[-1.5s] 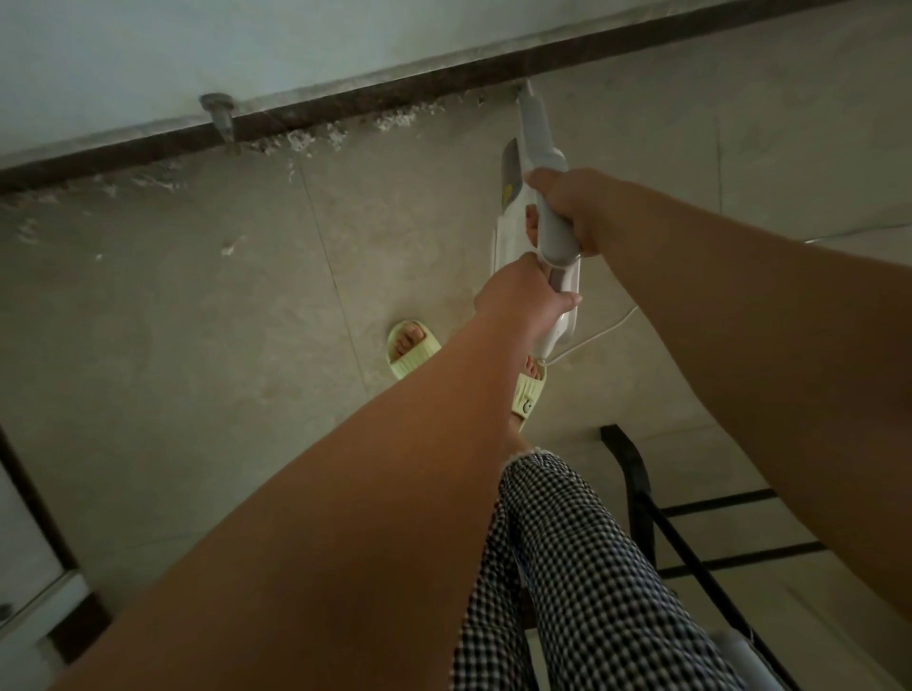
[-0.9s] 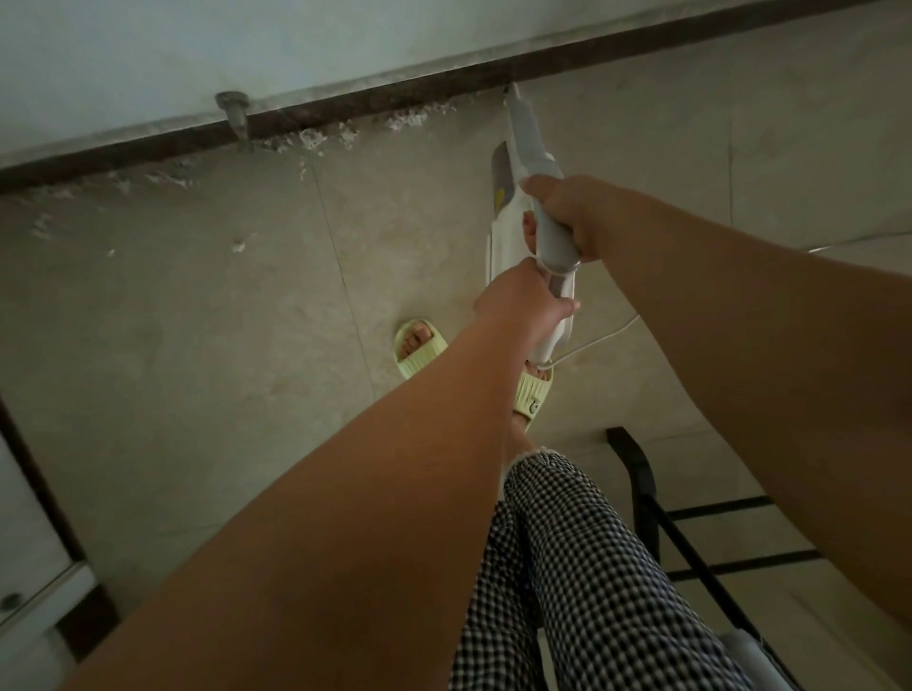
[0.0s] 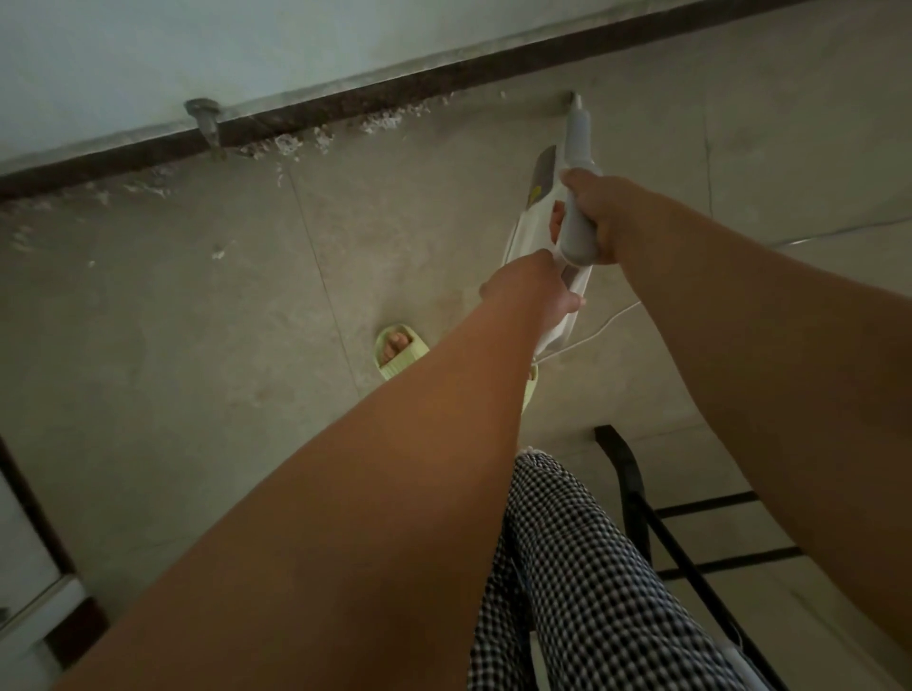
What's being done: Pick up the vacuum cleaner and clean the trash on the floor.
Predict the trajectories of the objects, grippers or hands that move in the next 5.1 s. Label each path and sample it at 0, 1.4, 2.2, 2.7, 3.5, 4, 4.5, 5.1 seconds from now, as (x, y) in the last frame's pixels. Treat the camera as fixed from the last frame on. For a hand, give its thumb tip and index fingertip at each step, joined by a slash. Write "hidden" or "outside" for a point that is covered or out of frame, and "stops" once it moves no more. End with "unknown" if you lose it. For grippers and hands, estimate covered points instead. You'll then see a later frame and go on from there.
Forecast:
white and grey vacuum cleaner: (556, 229) (500, 271) (517, 332) (455, 323) (457, 234) (418, 278) (443, 245) (432, 238)
left hand: (583, 297)/(549, 278) (532, 339)/(497, 318) (500, 403)/(487, 367) (457, 396)/(444, 371) (481, 297)/(460, 275) (456, 344)/(432, 328) (474, 308)/(451, 289) (464, 297)/(441, 282)
right hand: (555, 177)/(556, 201) (491, 226)/(496, 248) (525, 291)/(520, 308) (456, 278)/(452, 299) (449, 185)/(454, 201) (406, 234)/(413, 260) (437, 193)/(440, 218) (423, 188)/(431, 210)

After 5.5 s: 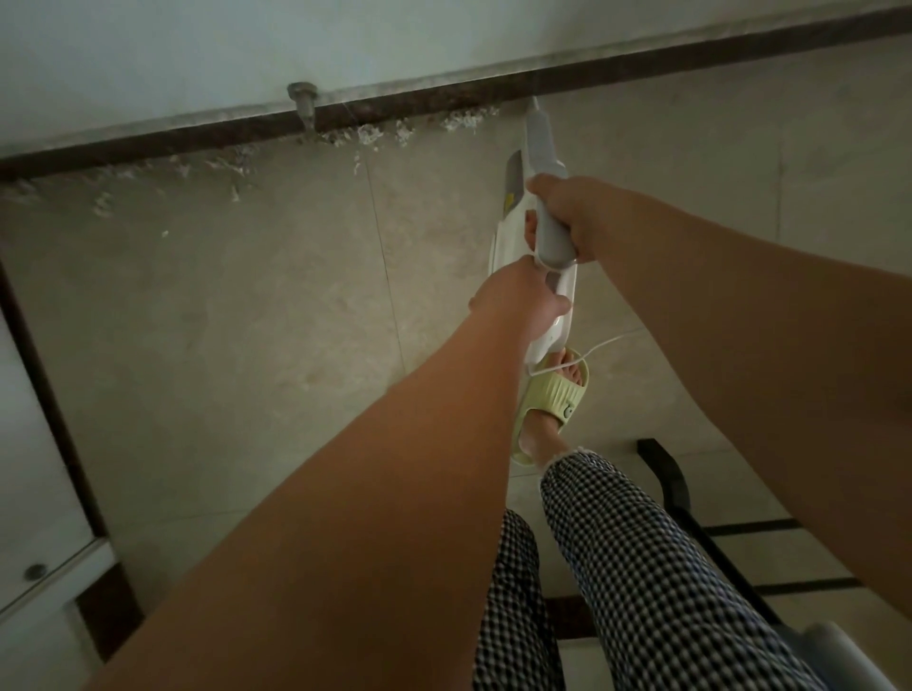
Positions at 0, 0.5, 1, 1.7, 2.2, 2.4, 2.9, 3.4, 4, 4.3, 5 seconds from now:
white and grey vacuum cleaner: (532, 234) (517, 240) (504, 243) (486, 250) (475, 256) (469, 258) (468, 268) (488, 287) (554, 276) (517, 299) (473, 286)
left hand: (565, 294)/(539, 279) (556, 298)/(527, 285) (542, 302)/(515, 287) (530, 308)/(501, 295) (519, 313)/(490, 299) (514, 313)/(484, 301) (514, 325)/(487, 309) (528, 349)/(501, 336) (580, 340)/(553, 320) (558, 365)/(527, 345) (505, 348)/(482, 332)
right hand: (523, 186)/(528, 209) (502, 192)/(509, 214) (489, 195)/(496, 219) (472, 201)/(479, 227) (457, 210)/(465, 235) (452, 210)/(461, 237) (451, 222)/(460, 247) (472, 243)/(479, 268) (550, 227)/(552, 252) (504, 254)/(512, 280) (458, 242)/(465, 264)

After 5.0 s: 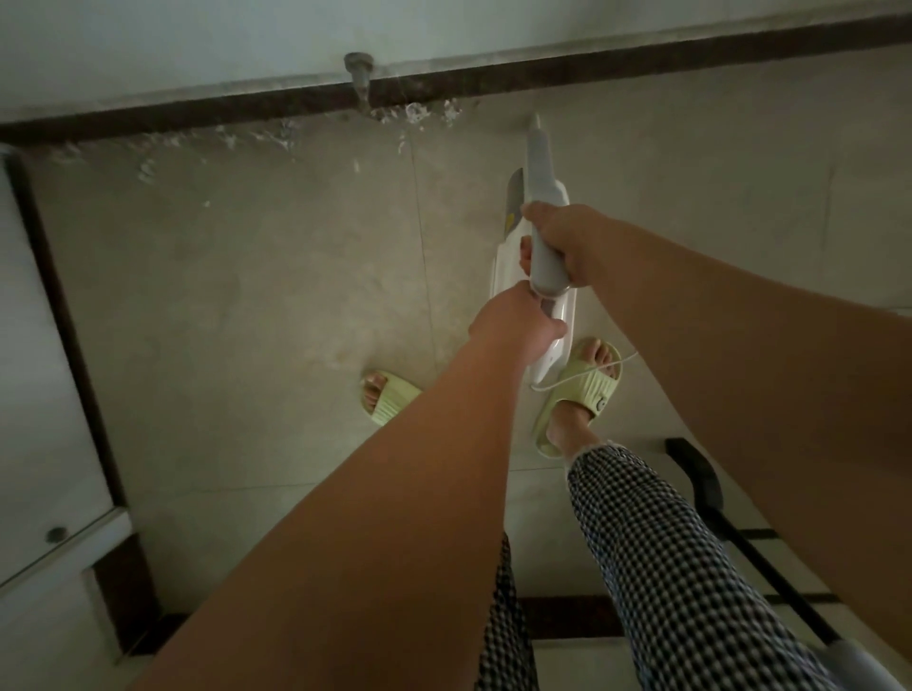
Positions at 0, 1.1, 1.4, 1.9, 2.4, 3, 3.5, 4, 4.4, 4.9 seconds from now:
white and grey vacuum cleaner: (532, 256) (454, 240) (437, 241) (422, 244) (406, 250) (385, 271) (353, 291) (348, 275) (369, 262) (374, 242)
left hand: (562, 320)/(536, 304) (491, 296)/(468, 277) (470, 296)/(449, 278) (456, 301)/(436, 285) (440, 306)/(420, 291) (420, 330)/(402, 317) (382, 352)/(368, 336) (377, 333)/(363, 319) (400, 321)/(384, 307) (406, 298)/(391, 285)
right hand: (518, 210)/(524, 234) (436, 196)/(444, 216) (420, 193)/(428, 215) (406, 198)/(414, 221) (390, 205)/(399, 228) (372, 229)/(380, 252) (340, 249)/(345, 272) (336, 230)/(344, 254) (358, 216)/(364, 240) (362, 195)/(368, 219)

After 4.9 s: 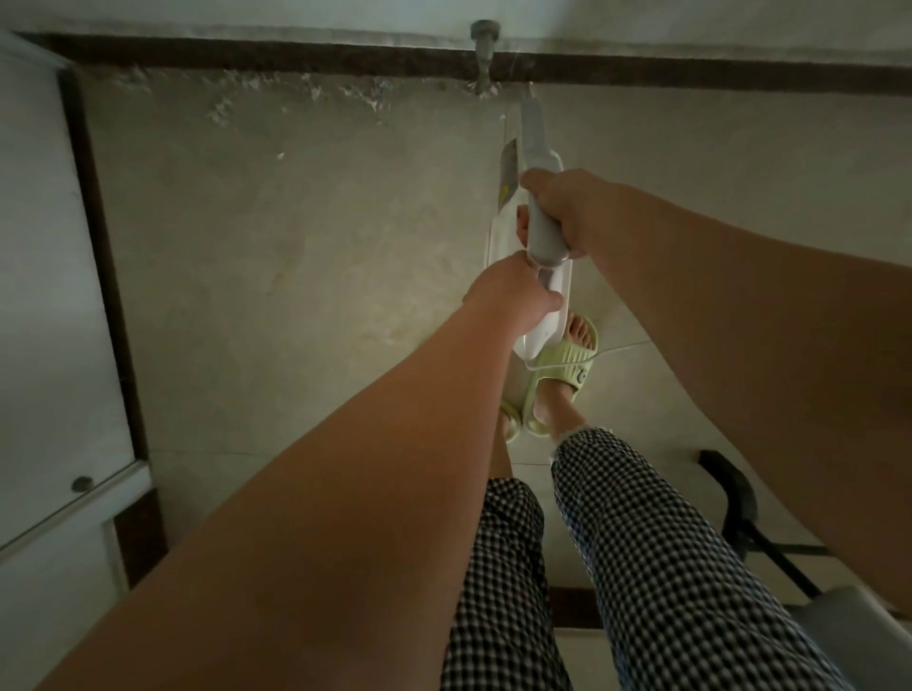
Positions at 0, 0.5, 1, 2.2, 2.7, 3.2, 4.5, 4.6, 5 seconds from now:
white and grey vacuum cleaner: (527, 229) (504, 270) (524, 240) (507, 239) (482, 235) (466, 234) (426, 235) (423, 235) (421, 245)
left hand: (560, 292)/(535, 275) (541, 333)/(514, 315) (561, 299)/(532, 279) (546, 295)/(518, 279) (519, 290)/(493, 273) (505, 290)/(481, 275) (465, 290)/(443, 273) (461, 292)/(440, 277) (456, 305)/(437, 288)
right hand: (517, 178)/(522, 204) (490, 222)/(496, 247) (514, 187)/(518, 215) (490, 192)/(498, 212) (466, 188)/(474, 209) (446, 188)/(456, 212) (405, 189)/(416, 212) (403, 192)/(413, 213) (408, 200)/(415, 221)

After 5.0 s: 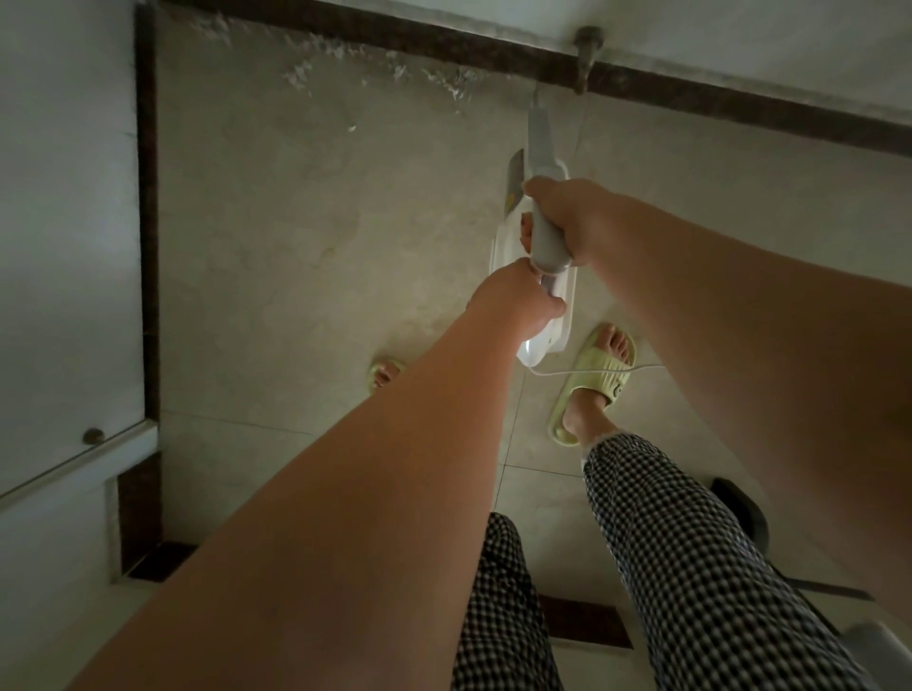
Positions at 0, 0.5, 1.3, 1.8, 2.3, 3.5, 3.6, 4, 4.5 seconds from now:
white and grey vacuum cleaner: (530, 235) (503, 222) (438, 260) (418, 241) (434, 214) (421, 227) (419, 229) (422, 214) (416, 216)
left hand: (562, 299)/(536, 280) (534, 280)/(509, 259) (466, 325)/(448, 307) (436, 305)/(421, 288) (452, 279)/(436, 259) (446, 285)/(427, 267) (444, 290)/(424, 270) (450, 274)/(430, 255) (447, 280)/(425, 261)
right hand: (521, 188)/(526, 210) (490, 173)/(497, 196) (422, 215)/(431, 236) (410, 192)/(414, 216) (426, 165)/(429, 189) (410, 174)/(416, 199) (411, 179)/(416, 201) (412, 163)/(417, 186) (404, 167)/(410, 191)

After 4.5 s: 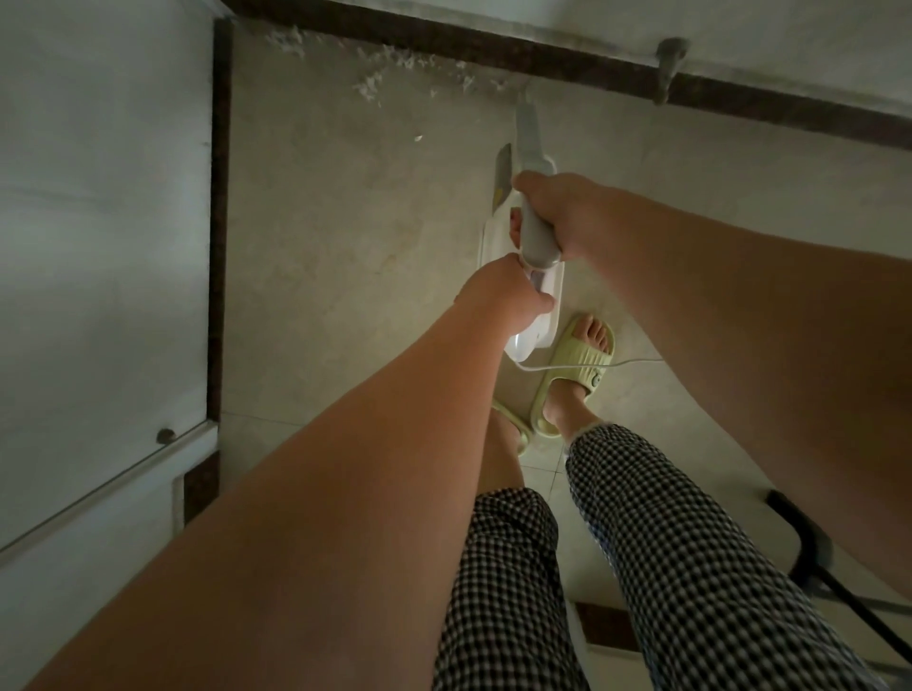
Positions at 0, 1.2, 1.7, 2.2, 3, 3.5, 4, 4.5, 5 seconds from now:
white and grey vacuum cleaner: (520, 231) (506, 224) (471, 252) (475, 208) (456, 223) (446, 220) (437, 211) (423, 216) (413, 220)
left hand: (552, 294)/(524, 275) (541, 289)/(512, 272) (502, 321)/(477, 301) (503, 269)/(479, 252) (486, 284)/(466, 270) (477, 281)/(455, 267) (465, 274)/(446, 258) (454, 279)/(435, 264) (445, 281)/(426, 268)
right hand: (509, 182)/(515, 206) (498, 176)/(501, 200) (458, 207)/(464, 231) (464, 155)/(469, 178) (445, 172)/(450, 196) (436, 168)/(440, 194) (426, 161)/(429, 186) (412, 170)/(416, 193) (399, 172)/(403, 198)

